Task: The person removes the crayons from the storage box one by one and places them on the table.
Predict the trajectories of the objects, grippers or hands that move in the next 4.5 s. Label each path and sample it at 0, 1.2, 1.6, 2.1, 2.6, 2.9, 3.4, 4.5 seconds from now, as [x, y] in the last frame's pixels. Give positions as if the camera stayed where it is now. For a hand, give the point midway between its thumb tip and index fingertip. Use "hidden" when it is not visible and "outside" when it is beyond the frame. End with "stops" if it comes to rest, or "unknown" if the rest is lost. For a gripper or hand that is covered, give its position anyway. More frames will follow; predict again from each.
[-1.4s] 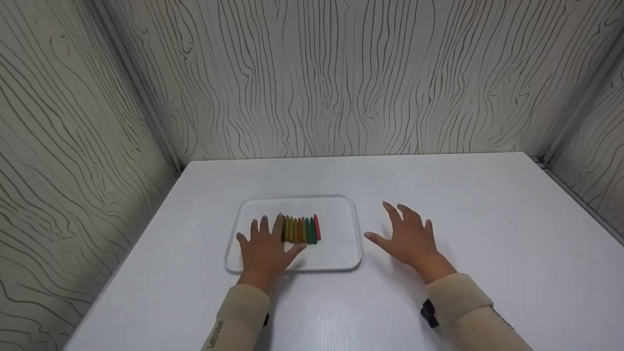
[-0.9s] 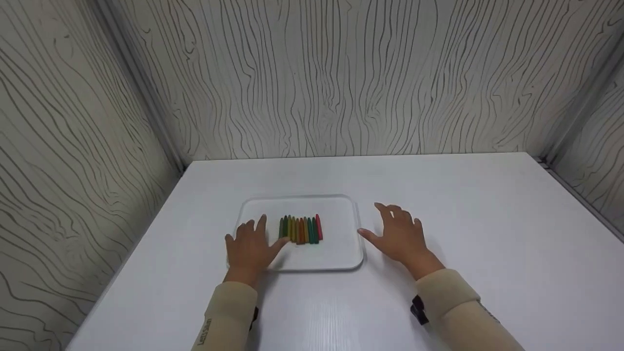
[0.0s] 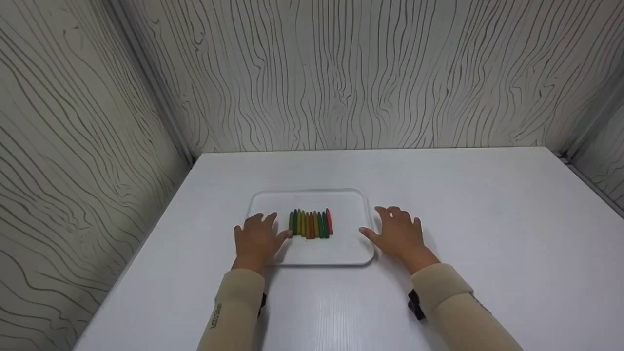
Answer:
white plastic tray: [307, 226] [307, 227] [308, 227] [315, 233] [326, 239] [332, 243] [344, 250] [371, 265]
olive brown crayon: [291, 222] [290, 223] [290, 224] [295, 229] [305, 233] [311, 237] [320, 244] [307, 251]
left hand: [290, 232] [298, 236] [297, 235] [301, 241] [310, 247] [315, 251] [322, 257] [310, 268]
right hand: [377, 226] [376, 234] [378, 236] [387, 243] [400, 249] [406, 254] [420, 262] [452, 278]

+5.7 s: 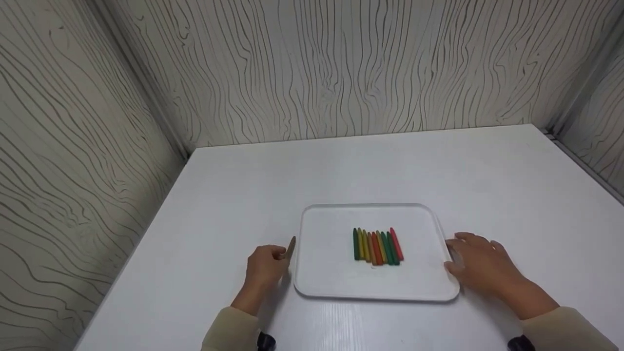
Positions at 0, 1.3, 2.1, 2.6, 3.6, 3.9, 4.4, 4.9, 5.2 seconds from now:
left hand: [293, 263] [292, 261] [316, 246] [337, 241] [357, 247] [362, 252] [366, 255] [360, 253] [356, 252]

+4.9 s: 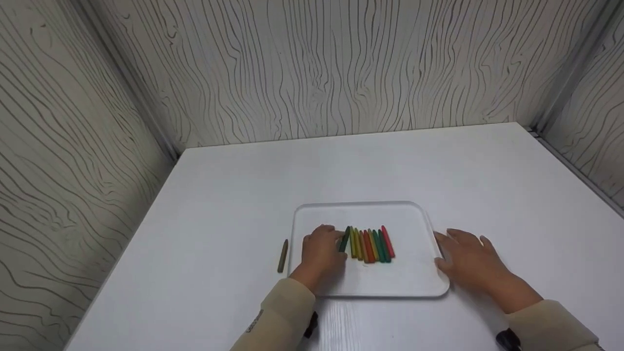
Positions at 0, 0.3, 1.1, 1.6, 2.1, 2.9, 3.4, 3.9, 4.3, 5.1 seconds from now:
dark green crayon: [344, 241] [343, 239] [341, 239] [336, 238] [311, 232] [273, 244] [274, 253] stops
left hand: [352, 252] [348, 250] [346, 251] [341, 251] [316, 247] [281, 256] [280, 262] [282, 263] [281, 263] [275, 248]

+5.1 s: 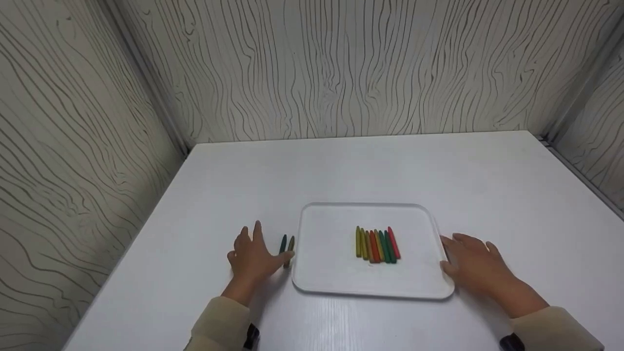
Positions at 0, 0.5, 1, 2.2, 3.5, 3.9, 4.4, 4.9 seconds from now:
yellow-green crayon: [359, 242] [359, 242] [359, 242] [359, 242] [353, 236] [353, 235] [349, 233] [337, 225]
left hand: [282, 244] [304, 237] [331, 237] [365, 252] [357, 248] [354, 247] [352, 246] [340, 240]

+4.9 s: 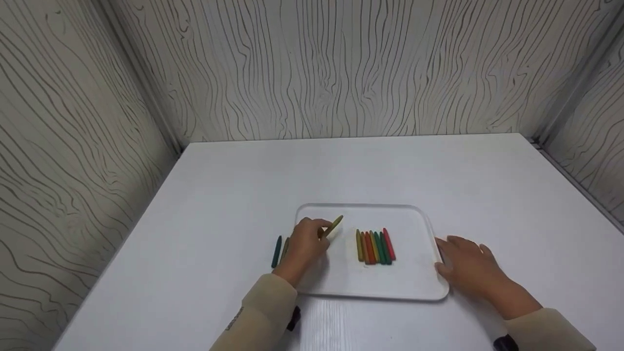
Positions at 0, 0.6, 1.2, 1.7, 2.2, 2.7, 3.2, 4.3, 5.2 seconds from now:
yellow-green crayon: [332, 226] [302, 224] [275, 236] [269, 245] [268, 251] stops
left hand: [335, 241] [306, 239] [281, 250] [275, 257] [273, 263] [271, 261] [274, 254] [322, 242] [357, 247]

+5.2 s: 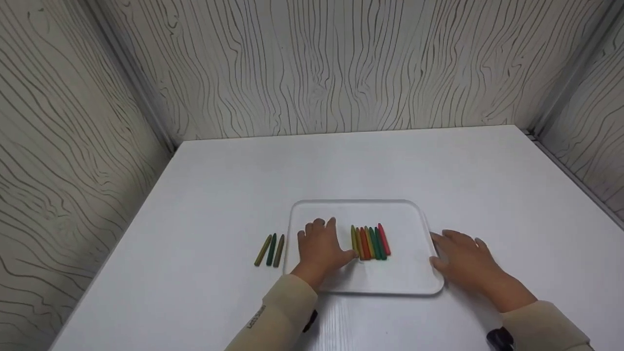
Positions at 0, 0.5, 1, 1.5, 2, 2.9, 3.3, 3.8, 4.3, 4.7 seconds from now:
yellow crayon: [354, 241] [354, 241] [354, 238] [352, 235] [346, 232] [318, 226] [297, 226] [267, 231] [254, 239] [254, 246]
left hand: [352, 243] [358, 248] [362, 250] [360, 248] [352, 245] [322, 242] [302, 242] [273, 246] [261, 252] [261, 257]

